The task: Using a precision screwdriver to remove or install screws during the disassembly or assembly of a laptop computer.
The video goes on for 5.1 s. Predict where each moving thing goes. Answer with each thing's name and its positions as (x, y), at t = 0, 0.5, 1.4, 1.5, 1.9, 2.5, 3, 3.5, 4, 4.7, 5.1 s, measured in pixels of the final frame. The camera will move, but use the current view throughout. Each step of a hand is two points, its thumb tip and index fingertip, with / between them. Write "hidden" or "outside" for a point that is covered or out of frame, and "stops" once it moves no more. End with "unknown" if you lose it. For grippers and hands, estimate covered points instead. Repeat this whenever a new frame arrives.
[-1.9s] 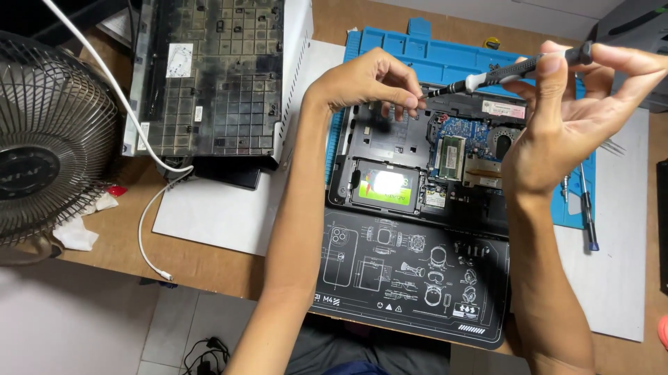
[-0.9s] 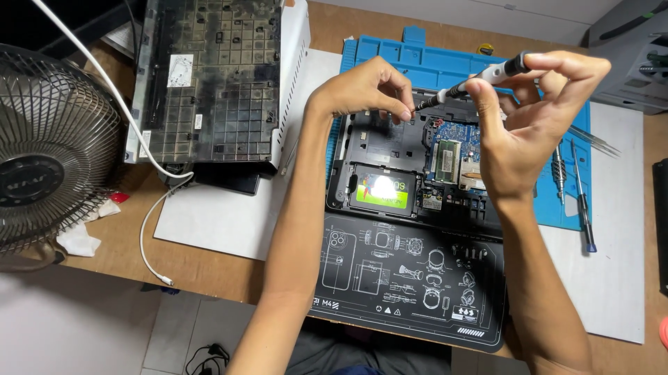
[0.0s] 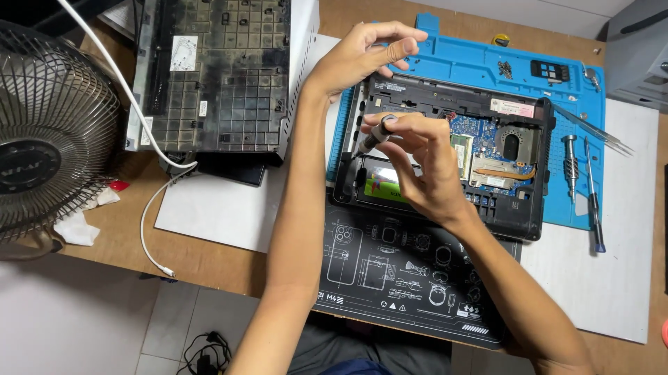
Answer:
black and white precision screwdriver: (374, 136) (373, 133) (379, 134) (381, 129) (375, 130) (381, 135) (375, 136) (371, 132) (366, 146) (409, 113) (493, 57)
left hand: (415, 44)/(427, 41) (415, 46)/(426, 43) (415, 48)/(426, 52) (417, 52)/(425, 65) (417, 62)/(427, 81) (416, 63)/(426, 83) (415, 64)/(426, 85) (409, 43)/(419, 61) (393, 17)/(401, 28) (396, 22)/(403, 30) (399, 26)/(407, 34)
right hand: (383, 148)/(395, 128) (376, 145)/(395, 120) (370, 145)/(394, 122) (375, 143)/(396, 118) (375, 143)/(392, 118) (369, 148)/(394, 126) (372, 147)/(391, 125) (372, 147)/(386, 124) (361, 155)/(379, 139) (409, 118)/(413, 100) (493, 63)/(505, 53)

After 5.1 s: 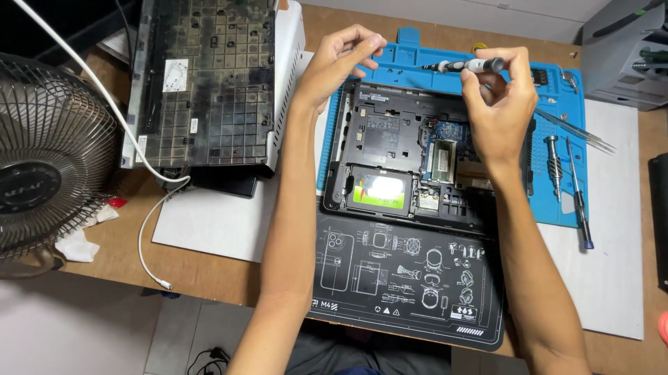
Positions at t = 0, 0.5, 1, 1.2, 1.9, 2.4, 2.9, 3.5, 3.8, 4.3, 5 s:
black and white precision screwdriver: (466, 66) (439, 78) (457, 70) (478, 57) (503, 48) (511, 44) (500, 48) (498, 48) (510, 45) (510, 45) (509, 52)
left hand: (376, 41)/(385, 47) (387, 50)/(389, 57) (396, 60)/(396, 65) (406, 76)/(406, 66) (423, 67)/(418, 67) (416, 58)/(422, 52) (418, 59)/(422, 56) (422, 59)/(424, 59) (417, 54)/(417, 59) (420, 57)/(422, 61) (426, 76)/(421, 84)
right hand: (466, 71)/(477, 61) (441, 84)/(453, 73) (467, 70)/(478, 63) (495, 55)/(507, 46) (533, 41)/(544, 38) (542, 39)/(554, 34) (516, 47)/(535, 37) (513, 48)/(533, 38) (533, 42)/(554, 33) stops

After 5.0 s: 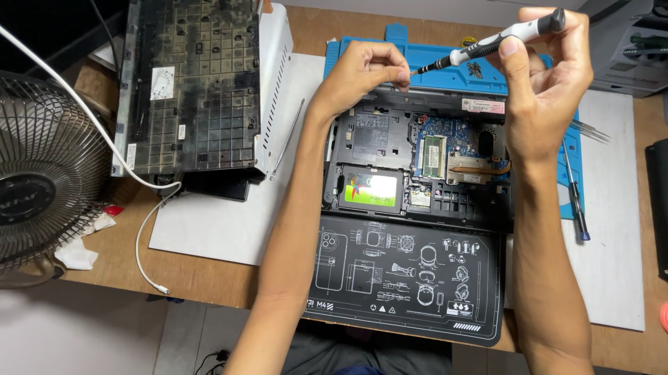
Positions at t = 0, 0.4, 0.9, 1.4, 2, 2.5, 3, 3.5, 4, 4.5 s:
black and white precision screwdriver: (487, 46) (489, 48) (490, 51) (517, 78) (519, 93) (516, 92) (519, 95) (518, 99) (512, 102) (512, 102)
right hand: (508, 38)/(527, 21) (504, 40)/(528, 21) (503, 40)/(529, 26) (519, 73)/(548, 59) (528, 87)/(553, 76) (524, 87)/(548, 78) (512, 86)/(538, 83) (508, 84)/(529, 81) (507, 84)/(527, 72) (516, 88)/(523, 73)

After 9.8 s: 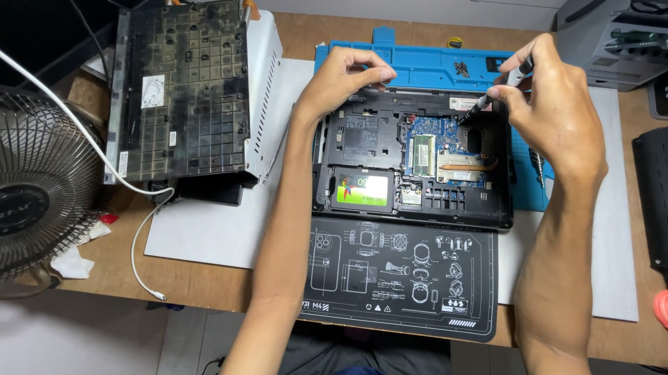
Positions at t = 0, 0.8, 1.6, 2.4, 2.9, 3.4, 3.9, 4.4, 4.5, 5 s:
black and white precision screwdriver: (498, 90) (500, 89) (499, 89) (498, 90) (498, 90) (499, 90) (498, 89) (495, 89) (496, 89) (522, 46)
left hand: (392, 73)/(395, 80) (392, 72)/(394, 81) (392, 72)/(394, 80) (392, 73)/(394, 81) (391, 73)/(394, 80) (391, 72)/(394, 81) (391, 72)/(393, 81) (393, 74)/(395, 82) (395, 75)/(398, 82) (420, 87)/(420, 94)
right hand: (502, 91)/(512, 73) (498, 89)/(517, 72) (497, 89)/(515, 72) (495, 90)/(512, 74) (492, 91)/(515, 73) (499, 90)/(516, 74) (494, 92)/(514, 75) (482, 89)/(511, 73) (484, 87)/(509, 75) (523, 35)/(550, 22)

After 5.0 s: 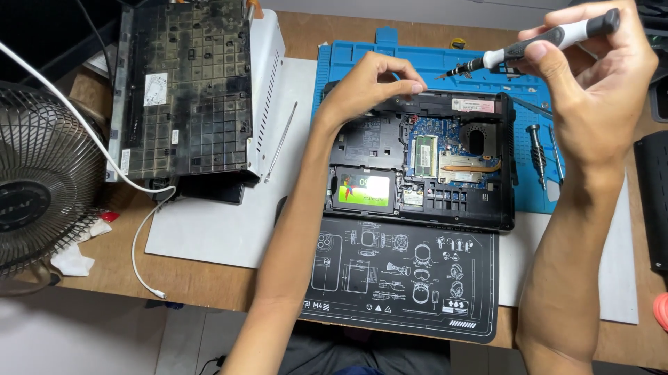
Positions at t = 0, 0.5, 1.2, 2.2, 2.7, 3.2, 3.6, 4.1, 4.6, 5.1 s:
black and white precision screwdriver: (527, 47) (521, 50) (519, 52) (514, 55) (516, 66) (530, 65) (526, 69) (529, 72) (528, 86) (518, 118)
left hand: (424, 87)/(423, 94) (432, 90)/(430, 98) (434, 90)/(433, 97) (432, 94)/(436, 97) (441, 101)/(442, 104) (444, 104)/(446, 105) (444, 107)/(444, 109) (448, 110)/(446, 110) (450, 115)/(448, 115) (478, 146)/(493, 129)
right hand: (528, 36)/(556, 23) (522, 38)/(549, 26) (516, 42)/(545, 27) (511, 52)/(541, 31) (513, 64)/(542, 41) (527, 61)/(556, 41) (525, 66)/(553, 44) (519, 73)/(557, 48) (522, 89)/(547, 67) (503, 130)/(523, 107)

